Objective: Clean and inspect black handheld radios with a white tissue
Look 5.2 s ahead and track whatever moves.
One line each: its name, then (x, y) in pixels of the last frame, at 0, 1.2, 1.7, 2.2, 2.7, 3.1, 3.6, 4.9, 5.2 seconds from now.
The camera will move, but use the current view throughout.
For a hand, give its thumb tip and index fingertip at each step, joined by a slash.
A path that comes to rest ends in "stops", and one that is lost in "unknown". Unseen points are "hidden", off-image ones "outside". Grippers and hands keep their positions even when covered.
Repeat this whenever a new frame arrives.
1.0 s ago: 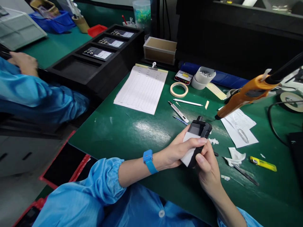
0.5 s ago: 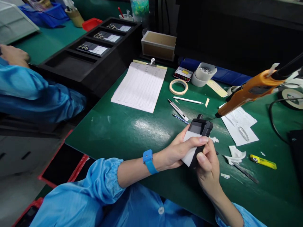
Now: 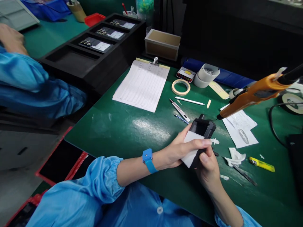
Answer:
black handheld radio: (199, 139) (200, 140) (199, 140) (199, 141) (194, 137) (195, 137) (194, 134) (219, 153) (218, 154)
white paper slip: (191, 149) (193, 148) (194, 149) (194, 149) (189, 145) (191, 144) (192, 141) (204, 156) (202, 157)
left hand: (226, 148)/(205, 132) (217, 136)/(207, 132) (228, 172)/(209, 126) (226, 167)/(206, 127) (213, 127)/(195, 124) (212, 127)/(196, 124) (207, 120)/(204, 125) (220, 148)/(210, 139) (218, 150)/(207, 139)
right hand: (200, 150)/(191, 141) (205, 152)/(190, 136) (207, 153)/(191, 138) (209, 154)/(192, 137) (205, 157)/(198, 129) (203, 158)/(197, 129) (201, 148)/(203, 142) (248, 161)/(235, 147) (247, 161)/(235, 148)

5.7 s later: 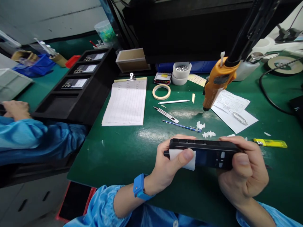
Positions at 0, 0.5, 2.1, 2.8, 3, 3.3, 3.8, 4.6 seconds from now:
black handheld radio: (204, 154) (223, 179) (222, 173) (221, 173) (221, 173) (223, 176) (218, 171) (201, 152)
white paper slip: (183, 160) (193, 176) (193, 174) (194, 176) (194, 175) (196, 177) (193, 175) (186, 155)
left hand: (195, 147)/(196, 142) (208, 167)/(213, 157) (214, 167)/(209, 160) (214, 173)/(208, 158) (214, 169)/(207, 159) (216, 172)/(208, 161) (214, 164)/(203, 156) (202, 147)/(192, 143)
right hand: (236, 150)/(219, 139) (281, 186)/(266, 153) unknown

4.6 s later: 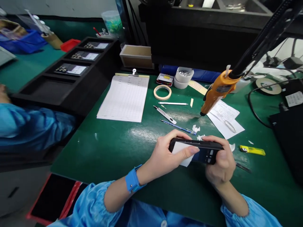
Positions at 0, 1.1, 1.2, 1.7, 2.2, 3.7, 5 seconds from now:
black handheld radio: (197, 151) (194, 149) (194, 150) (194, 149) (194, 149) (193, 149) (193, 146)
white paper slip: (183, 153) (183, 151) (183, 152) (183, 151) (182, 151) (182, 150) (189, 149)
left hand: (199, 147)/(190, 143) (197, 145)/(189, 141) (198, 145)/(188, 141) (197, 144)/(189, 140) (197, 144)/(189, 140) (196, 144)/(188, 139) (193, 141)/(189, 135)
right hand: (222, 148)/(200, 139) (213, 144)/(196, 140) (212, 144)/(196, 140) (213, 144)/(196, 140) (213, 143)/(196, 140) (211, 142)/(196, 140) (194, 142)/(197, 136)

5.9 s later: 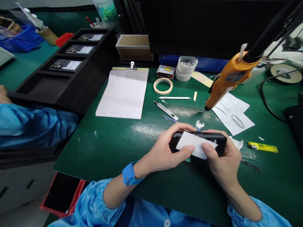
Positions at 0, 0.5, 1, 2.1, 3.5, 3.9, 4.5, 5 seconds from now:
black handheld radio: (198, 144) (200, 145) (200, 145) (210, 156) (270, 201) (227, 164) (209, 147) (205, 145)
white paper slip: (196, 145) (197, 147) (196, 148) hidden hidden (216, 169) (201, 150) (199, 146)
left hand: (196, 148)/(196, 133) (199, 152)/(198, 135) (202, 150)/(196, 135) (198, 161)/(210, 161) outside/(248, 188) outside/(221, 149) (205, 150)/(195, 136) (201, 146)/(191, 133)
right hand: (200, 139)/(202, 135) (201, 138)/(203, 139) (200, 137)/(203, 141) (220, 154)/(226, 142) unknown

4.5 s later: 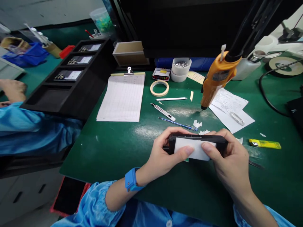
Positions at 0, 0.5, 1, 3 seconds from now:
white paper slip: (195, 149) (193, 145) (191, 144) hidden
right hand: (198, 139)/(210, 145) (192, 141)/(205, 138) (192, 142)/(203, 135) unknown

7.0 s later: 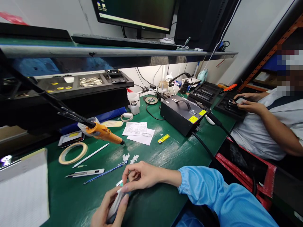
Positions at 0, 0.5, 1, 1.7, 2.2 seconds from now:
crumpled white tissue: (116, 202) (116, 198) (115, 194) (115, 193) (119, 193)
right hand: (118, 200)/(125, 183) (115, 197)/(123, 182) (118, 188)/(120, 183) (117, 186)/(120, 181) (119, 185)/(124, 183)

